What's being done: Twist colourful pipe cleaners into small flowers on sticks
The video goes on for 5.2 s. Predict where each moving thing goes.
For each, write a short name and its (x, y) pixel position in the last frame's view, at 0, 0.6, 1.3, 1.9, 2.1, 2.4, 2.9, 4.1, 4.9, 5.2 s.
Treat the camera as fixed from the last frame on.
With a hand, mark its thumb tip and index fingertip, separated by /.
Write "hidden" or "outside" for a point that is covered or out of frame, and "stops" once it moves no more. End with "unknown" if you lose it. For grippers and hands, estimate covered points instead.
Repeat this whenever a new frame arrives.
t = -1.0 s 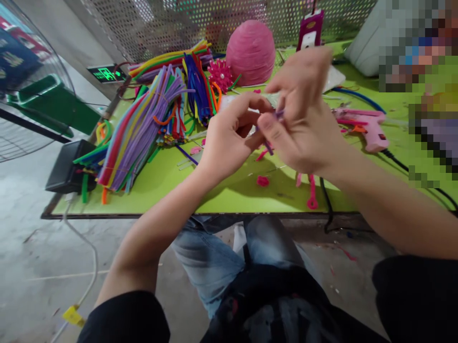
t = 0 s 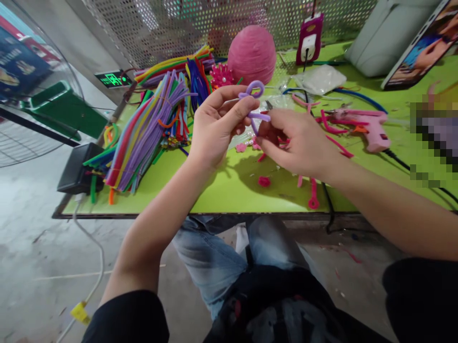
purple pipe cleaner flower: (252, 99) (242, 100) (249, 103) (254, 113) (253, 112) (250, 112) (256, 115) (267, 110) (270, 114) (262, 120)
left hand: (254, 100)/(247, 94) (242, 94)/(236, 85) (254, 100)/(245, 95) (249, 93)/(242, 97) (249, 93)/(239, 95) (241, 99)/(237, 102) (251, 104)/(248, 107) (274, 109)/(264, 104) (266, 109)/(253, 137) (255, 112)/(248, 134)
right hand: (261, 140)/(267, 142) (274, 140)/(271, 139) (262, 124)/(243, 117) (261, 123)/(258, 136) (266, 122)/(257, 121) (264, 114)/(247, 105) (253, 123)/(251, 119) (255, 102)/(270, 122) (250, 111)/(272, 131) (255, 104)/(270, 124)

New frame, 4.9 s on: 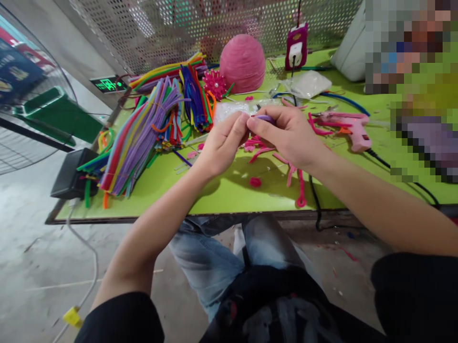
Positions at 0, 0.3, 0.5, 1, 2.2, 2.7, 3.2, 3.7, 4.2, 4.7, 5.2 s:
purple pipe cleaner flower: (256, 118) (249, 124) (249, 121) (252, 121) (246, 118) (245, 122) (245, 124) (247, 117) (250, 118) (252, 125) (255, 127)
left hand: (251, 114)/(243, 140) (242, 116)/(238, 137) (243, 111)/(240, 135) (245, 113)/(240, 139) (241, 103)/(239, 141) (248, 130)/(237, 136) (239, 118)/(236, 137) (245, 127)/(239, 136) (246, 118)/(247, 129) (256, 120)/(247, 134) (261, 126)/(250, 143)
right hand: (237, 116)/(259, 134) (242, 110)/(257, 127) (247, 124)/(251, 119) (243, 124)/(256, 121) (249, 129)/(243, 130) (242, 126)/(247, 132) (243, 136)/(247, 129) (238, 125)/(245, 131) (240, 121)/(256, 134) (266, 110)/(253, 104) (251, 125)/(262, 128)

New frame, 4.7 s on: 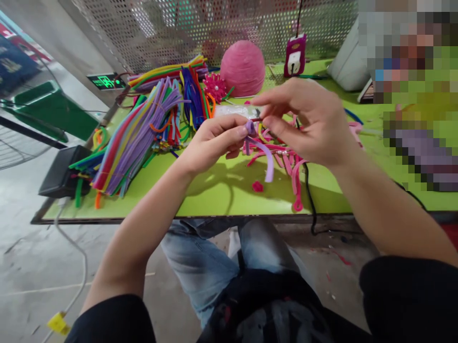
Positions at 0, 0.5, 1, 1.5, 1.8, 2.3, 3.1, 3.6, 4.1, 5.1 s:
left hand: (255, 125)/(245, 138) (260, 130)/(248, 147) (256, 135)/(250, 137) (250, 135)/(247, 139) (247, 134)/(243, 141) (249, 139)/(247, 141) (247, 122)/(234, 135) (258, 133)/(257, 122) (256, 136)/(254, 136) (262, 140)/(254, 128)
right hand: (265, 115)/(253, 108) (250, 129)/(260, 133) (251, 127)/(268, 123) (243, 135)/(255, 126) (242, 135)/(254, 133) (239, 144)/(257, 139) (248, 132)/(255, 116) (243, 129)/(267, 131) (245, 126)/(265, 137) (250, 125)/(270, 138)

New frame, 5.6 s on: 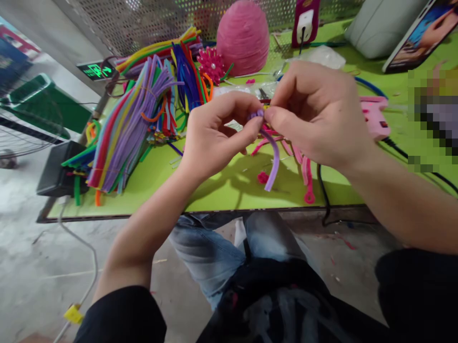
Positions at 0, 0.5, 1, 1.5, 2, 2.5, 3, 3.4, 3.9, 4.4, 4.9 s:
purple pipe cleaner flower: (259, 115) (263, 110) (262, 113) (264, 119) (259, 111) (264, 118) (259, 105) (261, 115) (275, 130) (259, 99) (260, 103)
left hand: (275, 121)/(259, 115) (265, 120)/(268, 106) (273, 122)/(262, 110) (270, 129)/(270, 118) (260, 124)/(261, 111) (271, 128)/(261, 116) (268, 110)/(259, 111) (276, 127)/(262, 118) (280, 133)/(277, 127) (262, 101)/(257, 111) (278, 114)/(256, 123)
right hand: (264, 115)/(280, 124) (258, 104)/(271, 110) (258, 114)/(272, 124) (264, 118)/(281, 121) (258, 112)/(264, 115) (253, 120)/(280, 130) (264, 111)/(261, 105) (269, 112)/(268, 118) (262, 136)/(306, 121) (249, 114)/(273, 123) (266, 114)/(276, 127)

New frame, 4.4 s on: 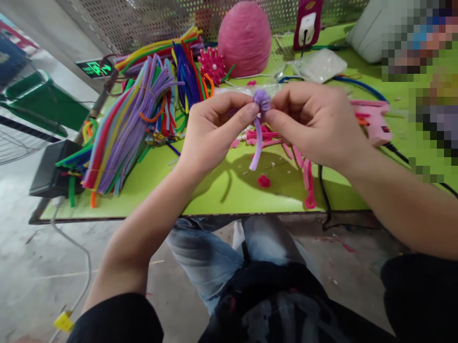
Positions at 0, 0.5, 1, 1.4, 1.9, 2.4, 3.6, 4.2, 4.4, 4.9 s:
purple pipe cleaner flower: (261, 101) (263, 106) (261, 121) (262, 128) (260, 104) (261, 120) (261, 135) (313, 13) hidden hidden
bundle of mostly purple pipe cleaners: (126, 125) (126, 125) (126, 125) (126, 125) (126, 125) (126, 125) (126, 125) (126, 125) (122, 110) (161, 125)
left hand: (264, 104)/(259, 113) (281, 118)/(258, 126) (276, 135)/(263, 140) (269, 145)/(255, 149) (272, 117)/(250, 130) (276, 125)/(258, 130) (268, 119)/(252, 143) (198, 98)/(190, 102) (154, 101)/(137, 105) (188, 83)/(183, 93)
right hand: (250, 117)/(275, 126) (268, 117)/(278, 130) (269, 125)/(275, 134) (273, 133)/(272, 142) (256, 121)/(269, 118) (268, 129)/(274, 132) (267, 135)/(265, 143) (295, 45)/(303, 51) (298, 27)/(313, 29) (206, 88)/(201, 89)

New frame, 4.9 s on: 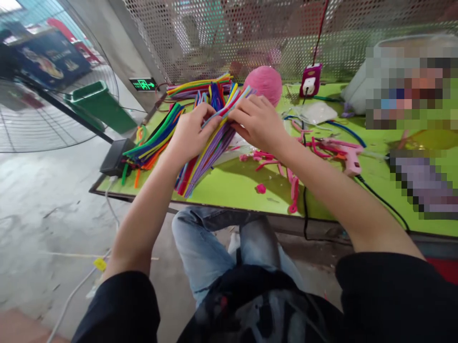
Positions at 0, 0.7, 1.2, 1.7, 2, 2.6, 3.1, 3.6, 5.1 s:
bundle of mostly purple pipe cleaners: (210, 143) (229, 152) (231, 137) (176, 108) (178, 131) stops
long purple pipe cleaner: hidden hidden (223, 171) (271, 108) (274, 123) (278, 115) (305, 123) (294, 126) (262, 169)
left hand: (222, 118)/(217, 121) (243, 140)/(239, 136) (240, 135)/(245, 133) (188, 106)/(185, 98) (218, 126)/(215, 121) (238, 119)/(238, 109) (247, 132)/(251, 115) (280, 143)/(270, 165) (265, 183)/(257, 197)
right hand: (232, 120)/(228, 120) (246, 147)/(241, 146) (233, 156)/(227, 160) (305, 113)/(303, 118) (296, 128)/(293, 128) (296, 120)/(296, 124) (310, 127)/(306, 139) (292, 126)/(272, 121) (260, 155)/(262, 160)

